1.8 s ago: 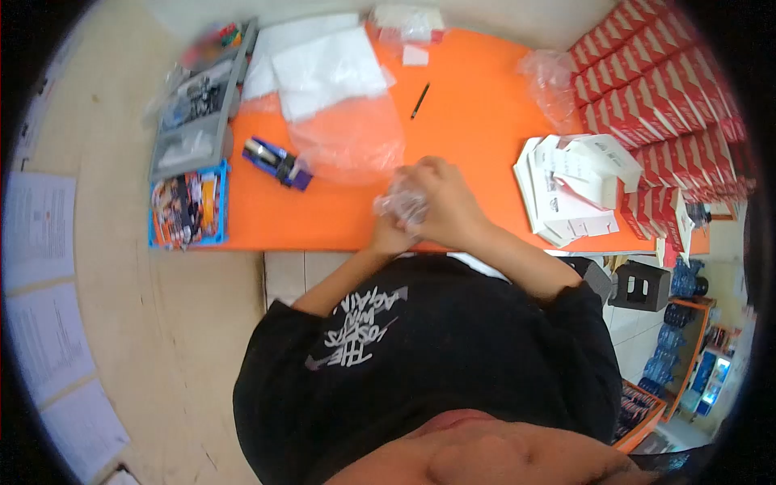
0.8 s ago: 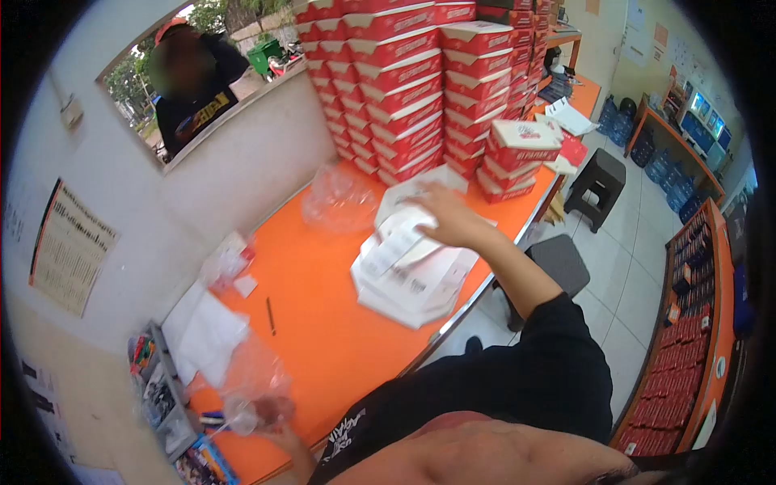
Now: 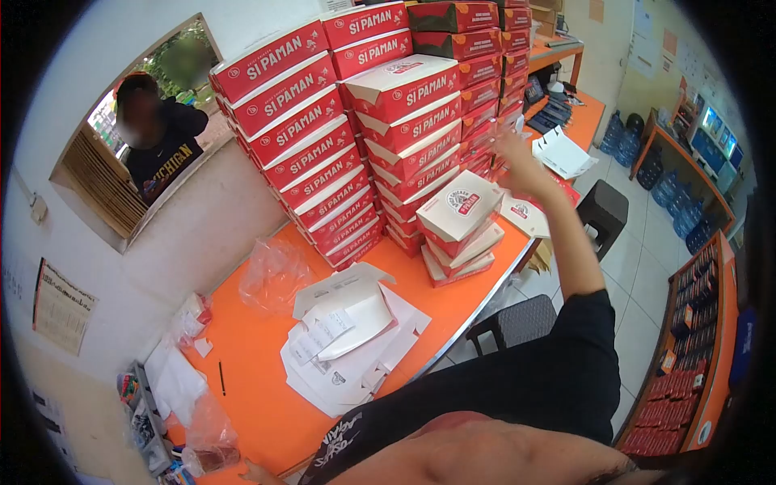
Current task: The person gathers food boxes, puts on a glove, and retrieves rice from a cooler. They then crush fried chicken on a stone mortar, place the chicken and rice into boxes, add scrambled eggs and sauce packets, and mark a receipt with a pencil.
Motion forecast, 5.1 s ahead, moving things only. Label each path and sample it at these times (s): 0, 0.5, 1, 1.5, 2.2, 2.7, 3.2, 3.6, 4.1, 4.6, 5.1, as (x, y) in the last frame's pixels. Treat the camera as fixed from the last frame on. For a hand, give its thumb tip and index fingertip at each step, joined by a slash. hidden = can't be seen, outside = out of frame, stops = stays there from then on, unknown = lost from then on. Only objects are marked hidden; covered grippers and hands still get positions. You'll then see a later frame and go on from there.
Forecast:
red and green meal box: (458, 45) (453, 44) (498, 26) (552, 412) hidden hidden hidden hidden hidden hidden hidden
red and green meal box: (453, 17) (448, 16) (472, 11) (608, 414) hidden hidden hidden hidden hidden hidden hidden
left hand: (255, 458)/(245, 461) outside (326, 480)/(322, 482) (381, 432)/(376, 427) outside unknown
right hand: (504, 168)/(485, 138) (481, 36)/(476, 26) (505, 12)/outside (585, 444)/(596, 435) unknown

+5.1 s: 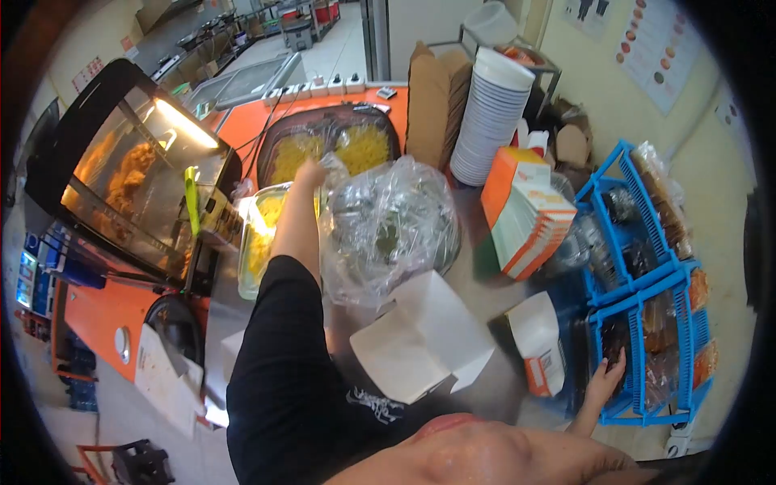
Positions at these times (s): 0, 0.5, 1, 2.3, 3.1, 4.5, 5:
left hand: (324, 167)/(319, 160) (292, 379)/(289, 369) outside (66, 392)/(64, 390) (40, 289)/(38, 284) unknown
right hand: (605, 358)/(619, 347) (372, 395)/(336, 315) outside (50, 364)/(52, 370) (44, 270)/(42, 268) unknown

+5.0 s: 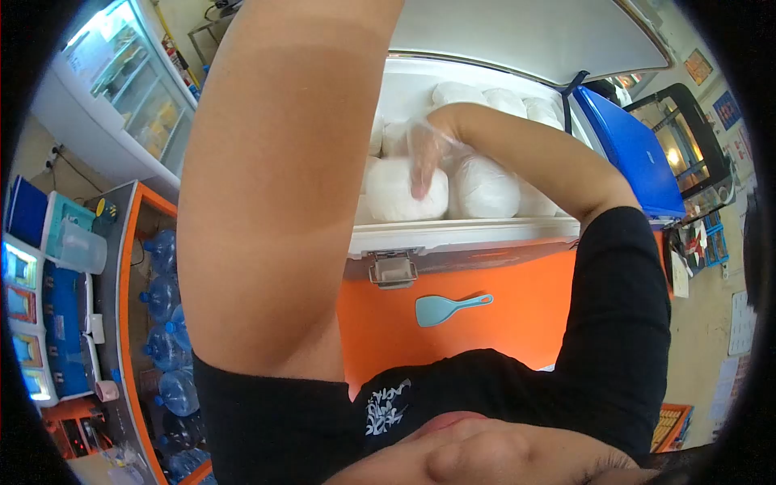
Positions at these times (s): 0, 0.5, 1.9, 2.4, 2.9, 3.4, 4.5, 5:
grey cooler lid: hidden (582, 94) hidden hidden hidden hidden hidden (722, 253)
paper-wrapped rice portion: hidden (606, 291) (692, 294) (661, 239) (661, 238) hidden hidden hidden
paper-wrapped rice portion: hidden (654, 317) (706, 287) (683, 232) hidden hidden hidden hidden
white cutting board: (666, 263) (666, 263) (666, 263) (666, 263) (666, 263) (666, 263) (667, 265) (654, 277)
white-handled knife: hidden hidden (673, 248) (673, 248) (673, 248) (673, 248) (660, 243) (657, 256)
sliding glass warmer door: hidden hidden (682, 183) (682, 183) (682, 183) (684, 188) (686, 212) (686, 212)

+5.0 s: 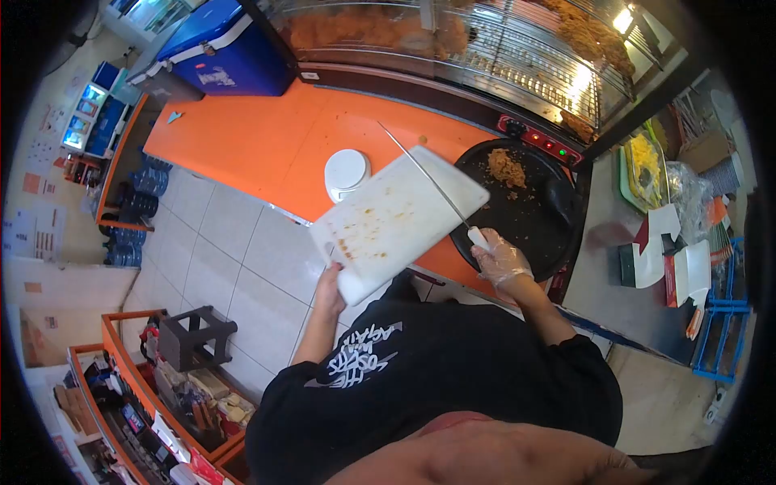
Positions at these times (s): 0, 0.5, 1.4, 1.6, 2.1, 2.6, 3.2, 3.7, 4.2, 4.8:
white cutting board: (394, 222) (388, 196) (392, 181) stops
white-handled knife: (439, 194) (434, 176) (408, 163) stops
sliding glass warmer door: (370, 30) (370, 30) (373, 13) (389, 2) (493, 62) (500, 75) (506, 87) stops
fried chicken piece: hidden hidden (575, 38) (512, 200) (516, 222) stops
black stone pestle: (559, 201) (559, 201) (559, 201) (559, 201) (568, 192) (529, 195) (536, 191) (517, 126) (531, 158) (525, 194)
left hand: (336, 257)/(349, 256) (342, 231)/(354, 227) (422, 34)/(414, 26) (450, 17)/(434, 5) (587, 78)/(584, 50) (449, 139)/(459, 136) (306, 273)/(304, 283) (301, 268)/(302, 276) (308, 263)/(310, 270) (313, 226)/(316, 234)
right hand: (478, 246)/(482, 233) (451, 224)/(455, 216) (561, 50)/(576, 37) (517, 202)/(526, 173) (559, 197)/(573, 191) (527, 204)/(545, 187) (530, 196)/(548, 181) (506, 137)/(520, 125) (533, 166)/(545, 151) (524, 204)/(546, 186)

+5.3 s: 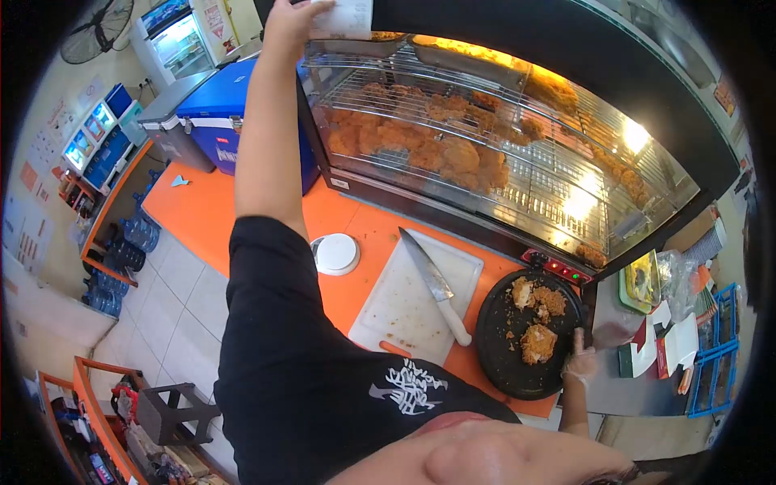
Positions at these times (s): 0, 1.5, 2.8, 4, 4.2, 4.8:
fried chicken piece: (537, 297) (537, 297) (537, 297) hidden hidden (668, 348)
fried chicken piece: (538, 344) (530, 335) (648, 333) hidden hidden (645, 345)
paper receipt: (343, 17) (526, 191) (471, 342) (425, 328) (417, 321) (616, 344)
left hand: (329, 4)/outside (521, 207)/(516, 130) (479, 344)/(486, 321) (430, 331)/(438, 311) (424, 323)/(428, 303) (632, 343)/(629, 340)
right hand: (572, 354)/(582, 327) (523, 342)/(534, 321) (658, 317)/(657, 312) (534, 284)/(535, 270) (554, 269)/(545, 271) (673, 342)/(676, 344)

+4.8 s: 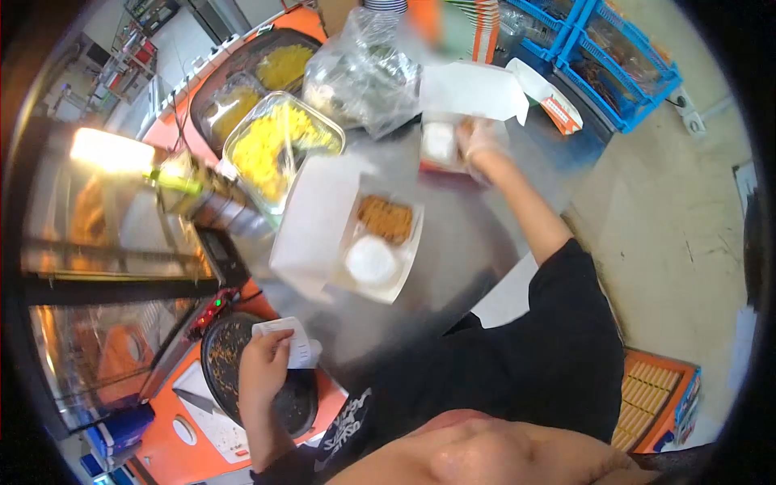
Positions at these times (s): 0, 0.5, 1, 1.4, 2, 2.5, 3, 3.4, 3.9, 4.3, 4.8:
orange and yellow paper carton: (546, 97) (547, 92) (345, 308) outside (193, 482) (175, 464) (165, 429) (176, 420) (165, 435) stops
fried chicken piece: (467, 133) (480, 143) (480, 143) (480, 143) hidden hidden hidden hidden hidden hidden hidden
paper receipt: (286, 342) (346, 114) (221, 386) (207, 465) outside (171, 481) (149, 461) (174, 439) (184, 455) (183, 461) (123, 434)
left hand: (279, 343)/(281, 334) (358, 140)/(359, 126) (368, 421)/(284, 324) outside outside (178, 479)/(176, 473) (156, 457)/(155, 455) (192, 451)/(179, 438) (191, 451)/(184, 448) (187, 458)/(185, 455) (105, 428)/(99, 420)
right hand: (461, 120)/(474, 112) (524, 79)/(526, 82) (419, 345)/(399, 357) outside outside outside (169, 450)/(170, 446) (183, 450)/(178, 440) (174, 462)/(174, 458) (108, 435)/(99, 425) (104, 406)/(96, 407)

